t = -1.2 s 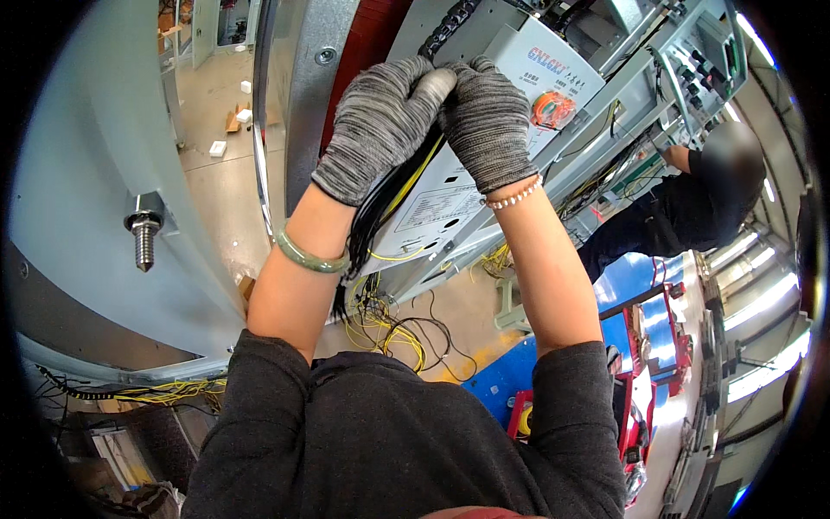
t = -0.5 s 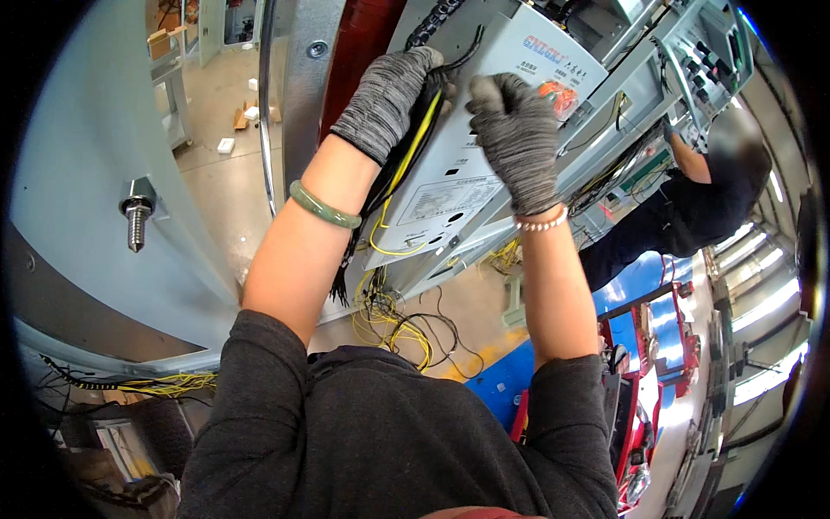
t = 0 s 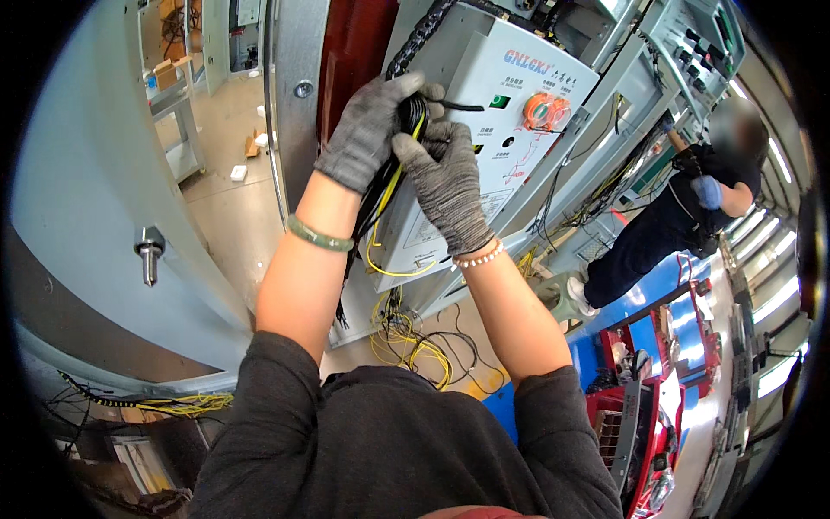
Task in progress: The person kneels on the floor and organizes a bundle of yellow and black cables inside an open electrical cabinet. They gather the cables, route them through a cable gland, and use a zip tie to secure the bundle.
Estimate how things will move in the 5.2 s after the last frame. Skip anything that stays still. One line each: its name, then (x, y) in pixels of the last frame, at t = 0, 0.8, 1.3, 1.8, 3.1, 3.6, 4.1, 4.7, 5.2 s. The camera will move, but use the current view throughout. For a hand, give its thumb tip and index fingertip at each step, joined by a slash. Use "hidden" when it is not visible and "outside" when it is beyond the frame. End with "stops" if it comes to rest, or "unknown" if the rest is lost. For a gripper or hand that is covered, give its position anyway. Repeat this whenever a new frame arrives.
black and yellow cable bundle: (389, 175) (412, 186) (406, 183) (401, 167) (420, 177) (411, 166) (401, 187) (404, 191) (407, 194)
left hand: (415, 87)/(426, 86) (411, 115)/(421, 115) (419, 90)/(405, 101) (401, 115)/(398, 107) (424, 91)/(449, 105) (412, 100)/(427, 121) (412, 103)/(438, 111) (419, 116)/(419, 114) (421, 107)/(415, 108)
right hand: (397, 143)/(427, 136) (425, 136)/(445, 106) (422, 115)/(438, 108) (419, 91)/(430, 92) (447, 81)/(453, 85) (435, 83)/(446, 93) (440, 113)/(450, 147) (416, 147)/(442, 122) (426, 124)/(441, 108)

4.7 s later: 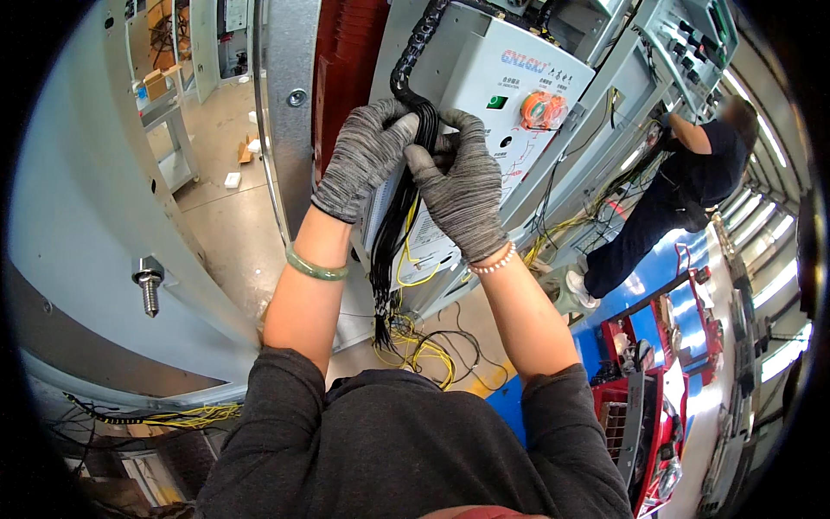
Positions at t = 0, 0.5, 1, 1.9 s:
black and yellow cable bundle: (403, 197) (406, 200) (404, 194) (385, 203)
left hand: (416, 120)/(416, 118) (418, 112)/(412, 112) (426, 125)/(425, 119) (401, 89)/(408, 111)
right hand: (415, 152)/(440, 126) (424, 128)/(438, 111) (435, 100)/(441, 106) (434, 112)/(447, 102)

